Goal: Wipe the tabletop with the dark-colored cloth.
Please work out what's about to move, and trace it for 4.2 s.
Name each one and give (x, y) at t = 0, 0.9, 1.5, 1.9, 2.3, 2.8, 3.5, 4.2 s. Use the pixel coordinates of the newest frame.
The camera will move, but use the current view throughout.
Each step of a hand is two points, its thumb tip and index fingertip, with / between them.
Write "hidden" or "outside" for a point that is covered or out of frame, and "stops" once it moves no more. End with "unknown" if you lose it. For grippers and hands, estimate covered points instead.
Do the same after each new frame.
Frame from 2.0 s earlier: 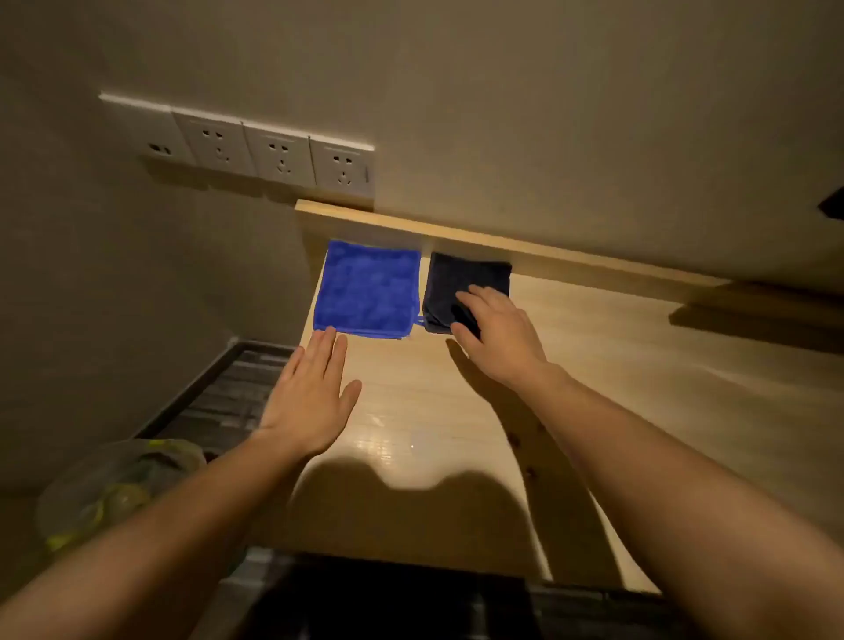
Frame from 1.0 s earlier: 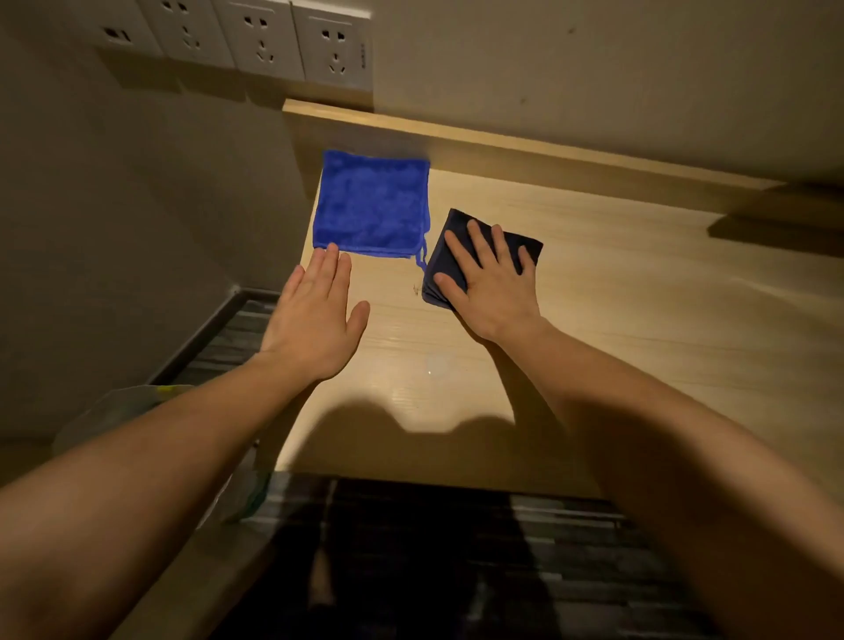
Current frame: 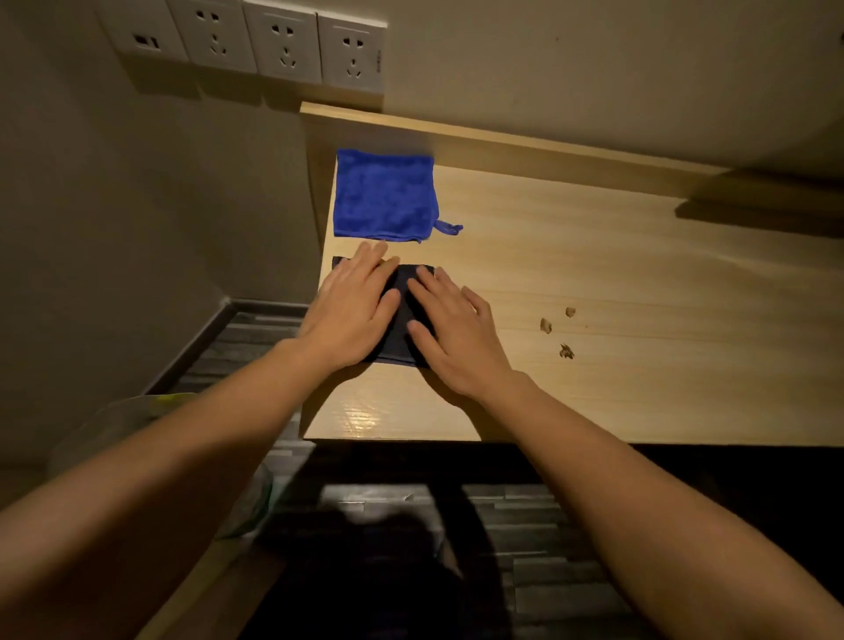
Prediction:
dark navy cloth: (393, 313) (380, 366) (450, 400) (484, 258) (467, 263) (467, 319) (451, 417) (512, 183)
left hand: (397, 286)/(393, 254) (407, 383)/(403, 335) (442, 392)/(460, 395) (499, 274)/(489, 236) (393, 303)/(372, 265) (393, 303)/(374, 263) (428, 292)/(412, 253) (452, 305)/(422, 261)
right hand: (412, 320)/(413, 279) (475, 345)/(475, 307) (513, 343)/(503, 308) (549, 292)/(541, 259) (435, 265)/(437, 230) (423, 342)/(433, 281) (432, 436)/(417, 399) (509, 171)/(504, 173)

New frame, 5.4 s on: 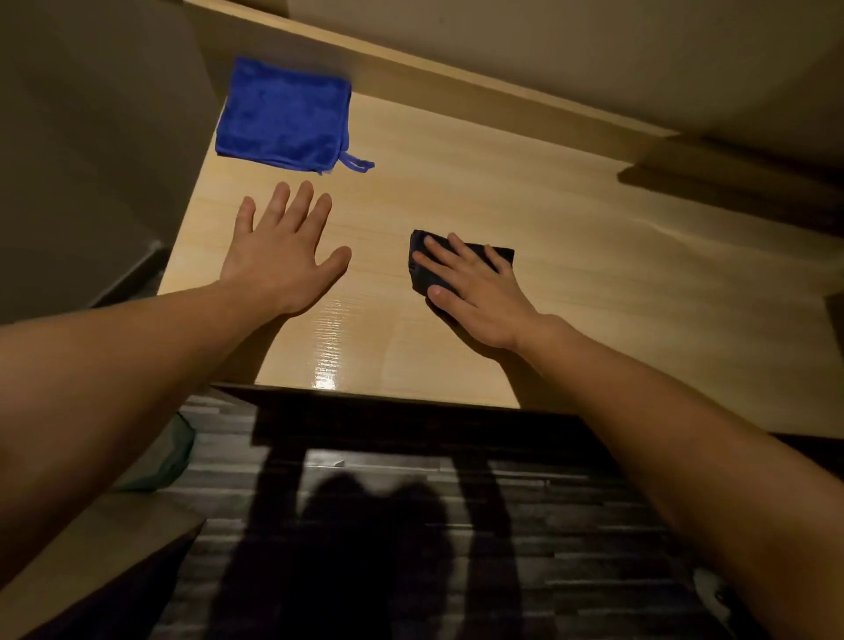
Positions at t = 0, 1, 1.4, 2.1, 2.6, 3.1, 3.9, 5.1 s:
dark navy cloth: (456, 265) (497, 348) (529, 173) (525, 232) (509, 378) (601, 319) (565, 169) (622, 369)
left hand: (347, 241)/(321, 190) (414, 268)/(389, 217) (414, 266)/(389, 214) (414, 265)/(389, 214) (418, 258)/(396, 216) (502, 288)/(466, 236) stops
right hand: (433, 282)/(418, 252) (522, 303)/(491, 316) (531, 156)/(519, 165) (504, 253)/(490, 219) (489, 410)/(471, 362) (600, 294)/(586, 290) (557, 183)/(545, 154) (626, 356)/(601, 350)

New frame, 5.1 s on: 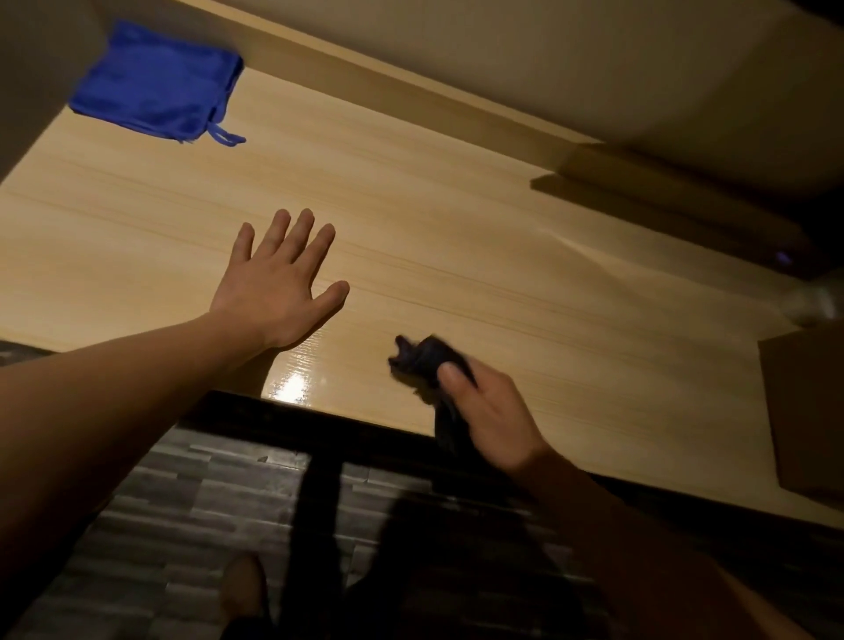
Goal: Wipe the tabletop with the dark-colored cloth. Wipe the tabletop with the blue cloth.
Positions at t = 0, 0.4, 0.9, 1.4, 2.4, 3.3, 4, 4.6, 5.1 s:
dark navy cloth: (439, 380) (519, 201) (527, 190) (529, 279) (440, 327) (281, 104) (289, 107) stops
blue cloth: (158, 83) (158, 83) (158, 83) (158, 83) (158, 83) (158, 83) (169, 86) (171, 92) (107, 174)
left hand: (345, 276)/(326, 219) (345, 277)/(327, 219) (343, 277)/(327, 220) (344, 275)/(325, 219) (341, 276)/(325, 220) (337, 292)/(329, 243) (134, 56)/(137, 43) (192, 99)/(204, 53) (127, 191)/(147, 132)
right hand: (443, 366)/(422, 356) (518, 185)/(518, 166) (509, 211)/(506, 176) (508, 302)/(502, 264) (448, 295)/(424, 299) (277, 129)/(284, 81) (194, 74)/(204, 78) (194, 169)/(232, 134) (201, 228)/(246, 188)

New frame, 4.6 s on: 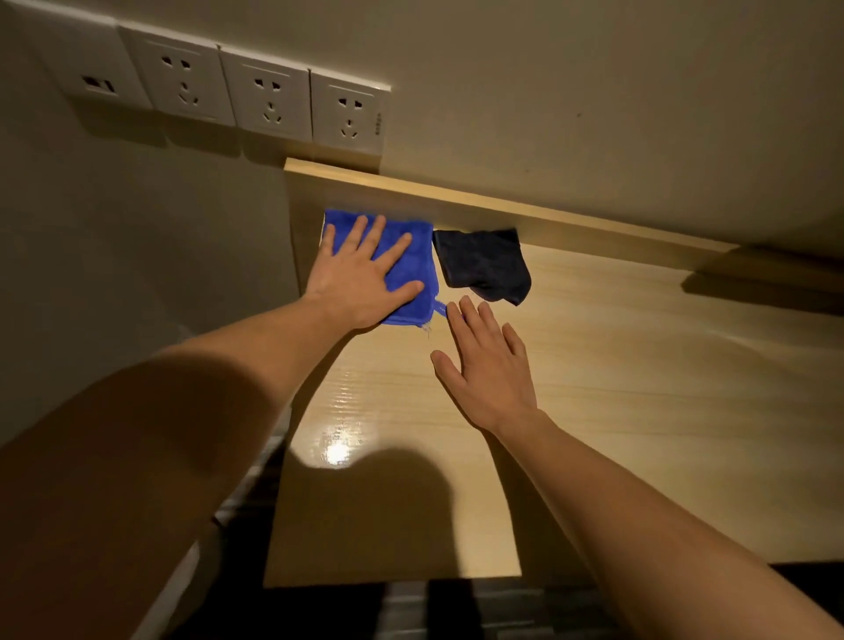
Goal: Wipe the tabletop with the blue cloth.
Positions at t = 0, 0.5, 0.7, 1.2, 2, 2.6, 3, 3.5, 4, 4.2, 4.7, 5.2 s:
blue cloth: (380, 268) (369, 373) (368, 450) (400, 558) (443, 330) (474, 467) (515, 543) (536, 358) (521, 356) (524, 354) (554, 449) (570, 540)
left hand: (421, 281)/(404, 227) (412, 394)/(398, 324) (412, 470)/(397, 395) (431, 580)/(411, 510) (495, 347)/(470, 293) (521, 487)/(510, 420) (559, 569)/(534, 501) (573, 372)/(559, 326) (455, 396)/(432, 347) (455, 396)/(429, 347) (456, 396)/(431, 348) (530, 377)/(507, 334)
right hand: (440, 348)/(456, 303) (472, 410)/(488, 357) (474, 413)/(488, 358) (486, 417)/(491, 365) (558, 407)/(571, 361) (563, 410)/(570, 361) (567, 412)/(571, 362) (613, 384)/(611, 350) (499, 376)/(493, 323) (500, 381)/(493, 319) (533, 486)/(518, 420) (575, 574)/(551, 530)

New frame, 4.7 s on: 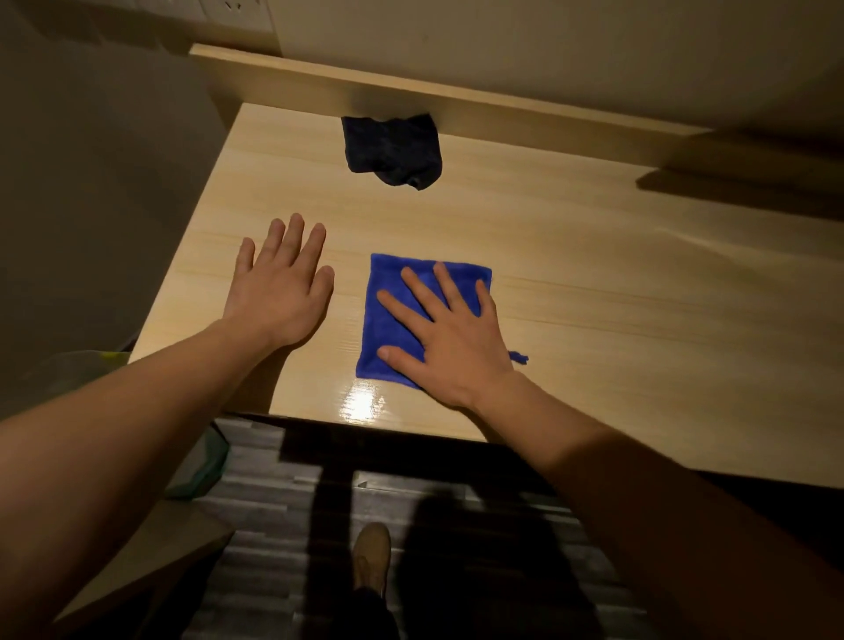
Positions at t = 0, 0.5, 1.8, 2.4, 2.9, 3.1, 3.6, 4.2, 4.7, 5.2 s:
blue cloth: (425, 322) (427, 409) (498, 252) (484, 418) (597, 229) (581, 185) (572, 193) (579, 298) (576, 413) (669, 329)
left hand: (327, 263)/(315, 222) (401, 247)/(395, 212) (427, 256)/(405, 214) (450, 267)/(440, 228) (502, 288)/(473, 238) (502, 288)/(473, 236) (502, 287)/(474, 235) (507, 287)/(475, 235) (531, 290)/(498, 233) (589, 300)/(549, 246)
right hand: (382, 345)/(386, 289) (408, 429)/(404, 394) (463, 267)/(463, 223) (466, 440)/(454, 391) (591, 227)/(587, 199) (569, 181)/(563, 158) (540, 206)/(538, 168) (546, 322)/(542, 271) (561, 441)/(540, 388) (681, 323)/(664, 294)

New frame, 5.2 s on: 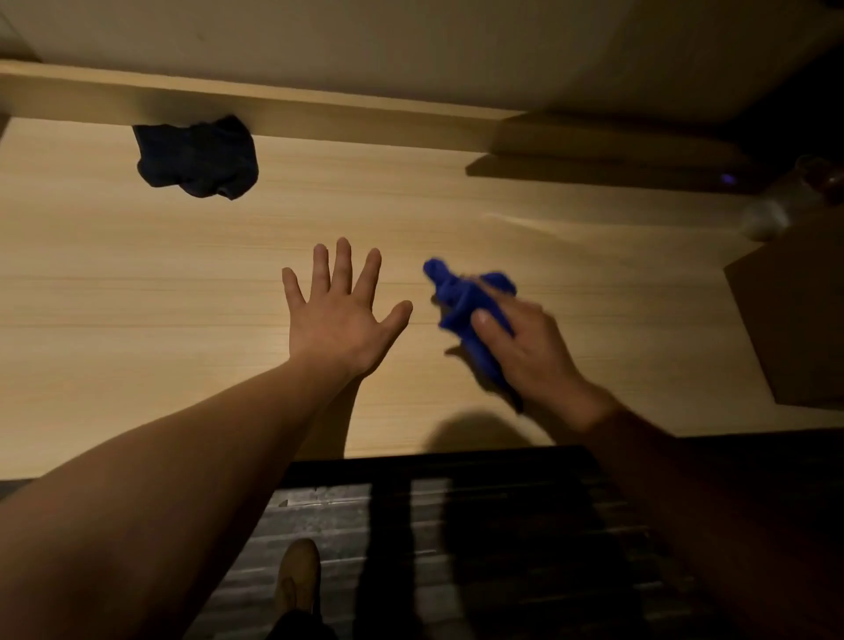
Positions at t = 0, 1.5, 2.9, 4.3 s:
blue cloth: (472, 317) (500, 326) (517, 183) (491, 414)
left hand: (407, 296)/(372, 244) (407, 295)/(371, 244) (421, 314)/(400, 257) (398, 363)/(418, 382)
right hand: (478, 310)/(467, 282) (471, 356)/(464, 303) (498, 197)/(499, 171) (479, 460)/(460, 395)

